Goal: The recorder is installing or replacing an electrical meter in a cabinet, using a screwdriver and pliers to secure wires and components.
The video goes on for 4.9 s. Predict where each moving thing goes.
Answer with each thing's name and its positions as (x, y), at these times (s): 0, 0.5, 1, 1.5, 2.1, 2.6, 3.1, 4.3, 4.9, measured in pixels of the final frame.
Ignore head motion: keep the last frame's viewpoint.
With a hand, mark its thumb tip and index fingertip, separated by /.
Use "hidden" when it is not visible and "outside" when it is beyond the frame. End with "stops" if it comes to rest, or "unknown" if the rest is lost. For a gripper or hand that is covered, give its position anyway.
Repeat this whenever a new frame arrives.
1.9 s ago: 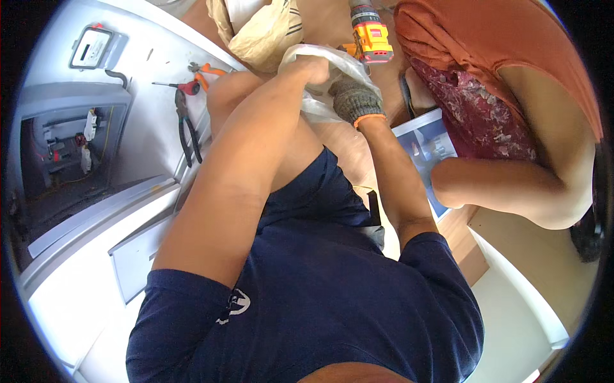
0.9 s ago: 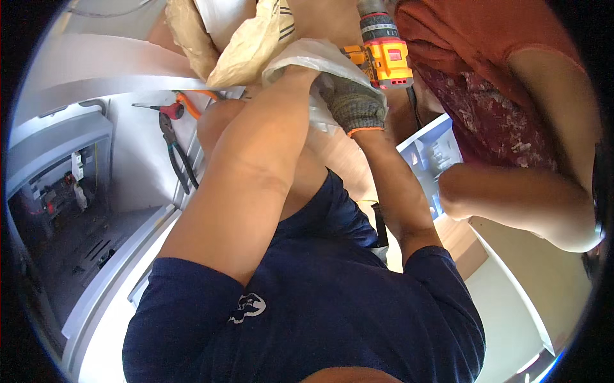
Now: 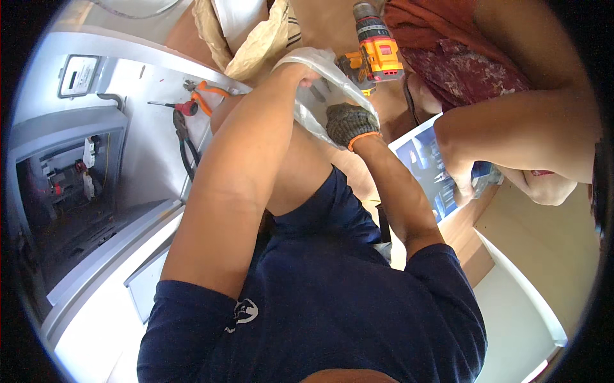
translucent white plastic bag: (326, 88) (330, 90) (328, 94) (331, 95) (322, 94) (327, 94) (327, 92) (339, 102) (330, 103)
left hand: (336, 71)/(325, 75) (330, 98)/(328, 92) (316, 81)/(315, 76) (321, 95)/(323, 87) (323, 87)/(321, 77) (333, 99)/(330, 92) (334, 85)/(323, 65) (350, 86)/(340, 63) (358, 86)/(339, 68)
right hand: (329, 119)/(325, 106) (325, 111)/(327, 98) (327, 118)/(330, 112) (337, 103)/(337, 91) (335, 112)/(329, 102) (332, 122)/(330, 103) (336, 114)/(342, 104) (334, 156)/(328, 148) (334, 152)/(327, 142)

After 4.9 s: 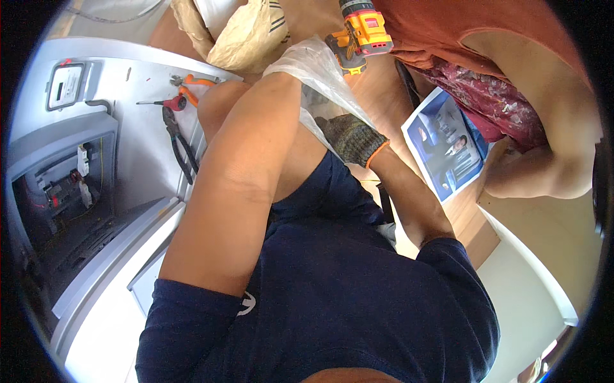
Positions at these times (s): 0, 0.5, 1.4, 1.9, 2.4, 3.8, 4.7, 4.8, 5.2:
translucent white plastic bag: (320, 84) (321, 77) (325, 88) (329, 84) (327, 87) (318, 87) (328, 91) (326, 90) (332, 92)
left hand: (348, 65)/(327, 47) (342, 67)/(314, 54) (298, 103)/(304, 90) (320, 101)/(320, 84) (333, 92)/(326, 73) (336, 80)/(329, 70) (333, 84)/(320, 77) (328, 88)/(315, 82) (351, 78)/(336, 76)
right hand: (329, 135)/(320, 125) (326, 85)/(328, 73) (334, 101)/(335, 93) (340, 113)/(338, 103) (338, 134)/(341, 131) (469, 143)/(452, 37) (344, 129)/(336, 113) (344, 127)/(336, 112) (358, 122)/(354, 115)

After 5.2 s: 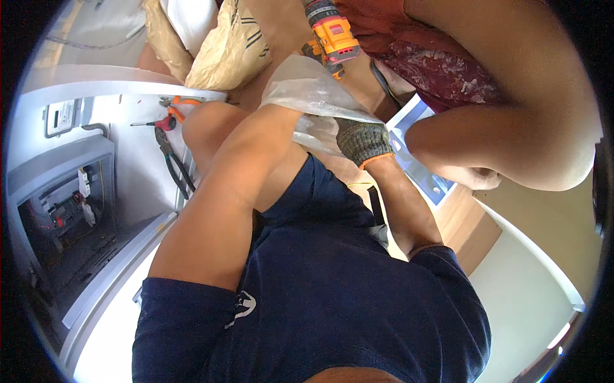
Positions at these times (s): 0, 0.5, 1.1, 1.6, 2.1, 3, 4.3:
translucent white plastic bag: (315, 99) (328, 100) (302, 90) (306, 89) (305, 91) (315, 84) (331, 76)
left hand: (330, 84)/(317, 83) (341, 90)/(328, 88) (326, 86)/(311, 90) (335, 86)/(322, 89) (318, 79)/(314, 77) (334, 96)/(327, 91) (151, 174)/(163, 170)
right hand: (343, 125)/(338, 119) (332, 121)/(332, 113) (312, 91)/(310, 85) (307, 97)/(308, 94) (308, 92)/(302, 87) (336, 94)/(329, 86) (160, 195)/(146, 174)

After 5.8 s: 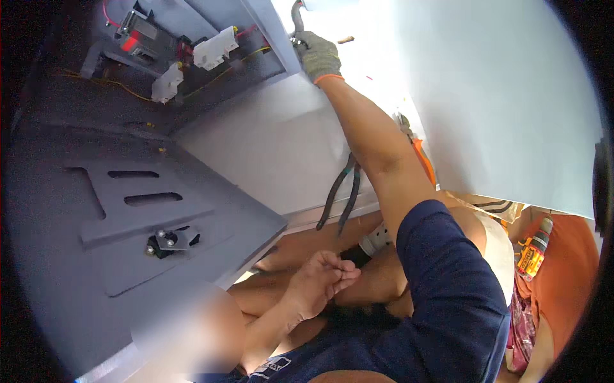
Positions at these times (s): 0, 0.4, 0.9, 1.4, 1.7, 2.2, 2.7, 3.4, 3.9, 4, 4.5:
left hand: (341, 272)/(337, 262) (342, 277)/(337, 267) (342, 276)/(336, 267) (342, 273)/(338, 264) (344, 272)/(339, 262) (345, 270)/(340, 260) (345, 274)/(340, 264) (334, 263)/(333, 267) (331, 262)/(341, 262) (331, 259)/(340, 259) (335, 262)/(342, 258)
right hand: (298, 46)/(297, 38) (293, 35)/(301, 40) (291, 35)/(293, 39) (293, 39)/(295, 39) (291, 43)/(294, 43) (293, 42)/(294, 44) (292, 48)/(291, 46) (296, 37)/(295, 45) (292, 42)/(293, 49) (288, 46)/(297, 48) (291, 37)/(293, 48)

